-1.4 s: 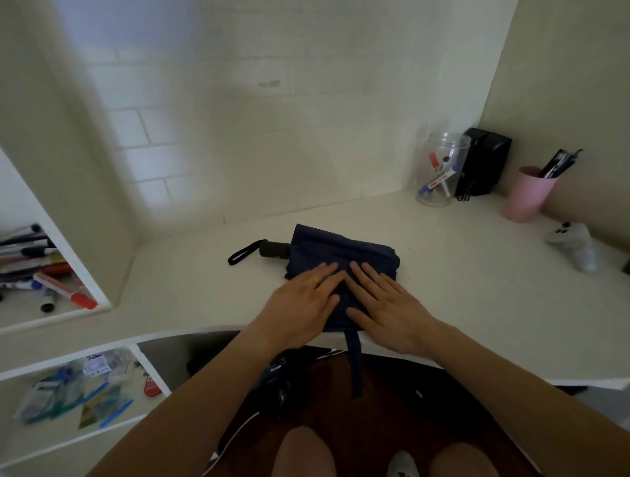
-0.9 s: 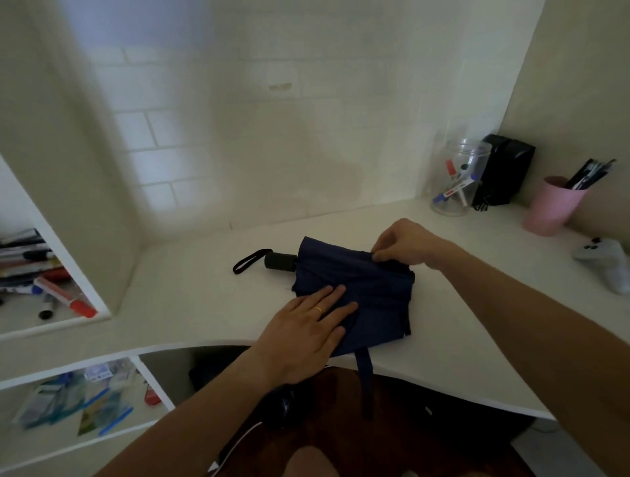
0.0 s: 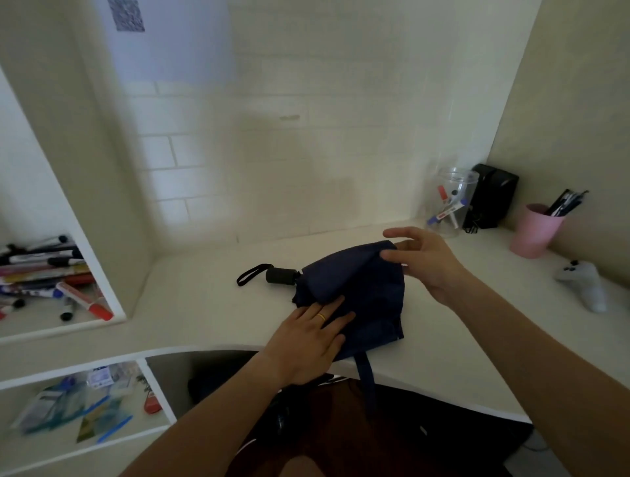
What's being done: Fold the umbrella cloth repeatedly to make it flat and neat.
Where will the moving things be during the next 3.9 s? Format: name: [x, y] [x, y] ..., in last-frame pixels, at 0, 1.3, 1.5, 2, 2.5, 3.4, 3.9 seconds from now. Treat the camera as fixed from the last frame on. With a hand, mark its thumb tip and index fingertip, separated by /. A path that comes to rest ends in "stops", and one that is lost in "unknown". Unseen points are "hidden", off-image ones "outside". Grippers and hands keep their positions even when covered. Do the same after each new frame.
navy blue folding umbrella: [346, 290] [351, 307] stops
left hand: [342, 333]/[352, 309] [318, 315]/[321, 309] [324, 296]/[327, 306] [320, 330]/[314, 296] [314, 327]/[318, 280] [326, 307]/[327, 285] [323, 320]/[330, 300]
right hand: [383, 259]/[384, 236] [393, 299]/[398, 294] [387, 314]/[394, 320] [397, 308]/[397, 323] [403, 325]/[395, 318] [400, 319]/[394, 305] [397, 318]/[400, 301]

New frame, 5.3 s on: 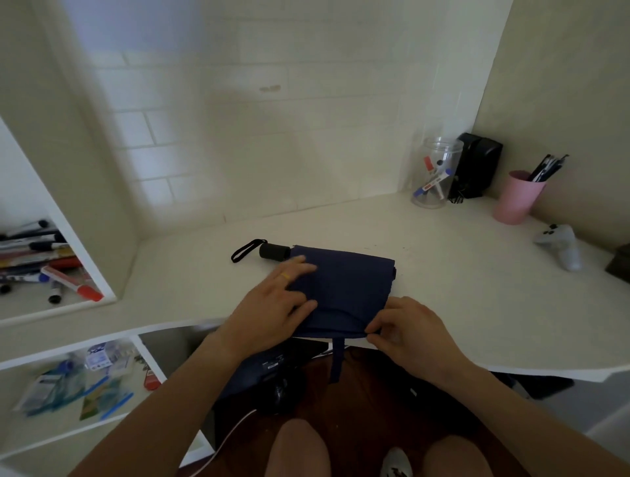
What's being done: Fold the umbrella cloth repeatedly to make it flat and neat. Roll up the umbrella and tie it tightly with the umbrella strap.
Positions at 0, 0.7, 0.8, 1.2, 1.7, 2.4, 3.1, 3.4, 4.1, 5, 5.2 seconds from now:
navy blue folding umbrella: [339, 283] [336, 284] [336, 285] [334, 284] [337, 287] [343, 294] [354, 294] [357, 291] [355, 289] [365, 300] [372, 302]
left hand: [317, 305]/[306, 313] [312, 323]/[330, 295] [314, 300]/[330, 282] [330, 311]/[330, 289] [327, 315]/[339, 286] [316, 277]/[326, 258] [328, 278]/[333, 264] [332, 284]/[333, 267] [334, 294]/[339, 274] [361, 310]/[358, 280] [369, 313]/[366, 288]
right hand: [366, 334]/[366, 330] [364, 322]/[349, 294] [366, 323]/[352, 293] [344, 302]/[339, 288] [357, 268]/[357, 249] [367, 282]/[360, 265] [379, 289]/[370, 270] [386, 286]/[379, 273] [396, 286]/[384, 272] [417, 375]/[404, 346] [407, 382]/[393, 358]

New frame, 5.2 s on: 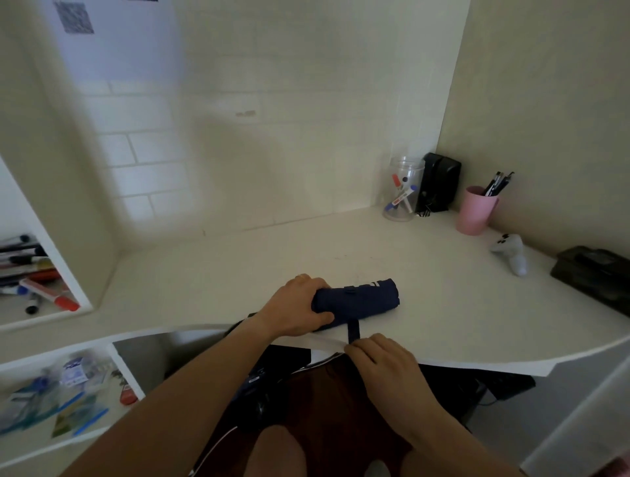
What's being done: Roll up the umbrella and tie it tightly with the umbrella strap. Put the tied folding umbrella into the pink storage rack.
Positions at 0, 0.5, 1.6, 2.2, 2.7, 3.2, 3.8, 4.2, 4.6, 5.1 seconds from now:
navy blue folding umbrella: [335, 306] [334, 313] [331, 242] [330, 241] [321, 219] [321, 216] [505, 343] outside outside outside
left hand: [331, 316]/[330, 294] [334, 322]/[338, 303] [357, 237]/[339, 239] [305, 128]/[309, 146] [359, 177]/[351, 198] [388, 220]/[365, 246] [501, 367]/[494, 325] outside outside outside
right hand: [366, 380]/[352, 356] [364, 307]/[364, 300] [351, 233]/[365, 184] [363, 258]/[339, 245] [373, 253]/[349, 277] [388, 283]/[361, 313] [564, 400]/[559, 343] outside outside outside

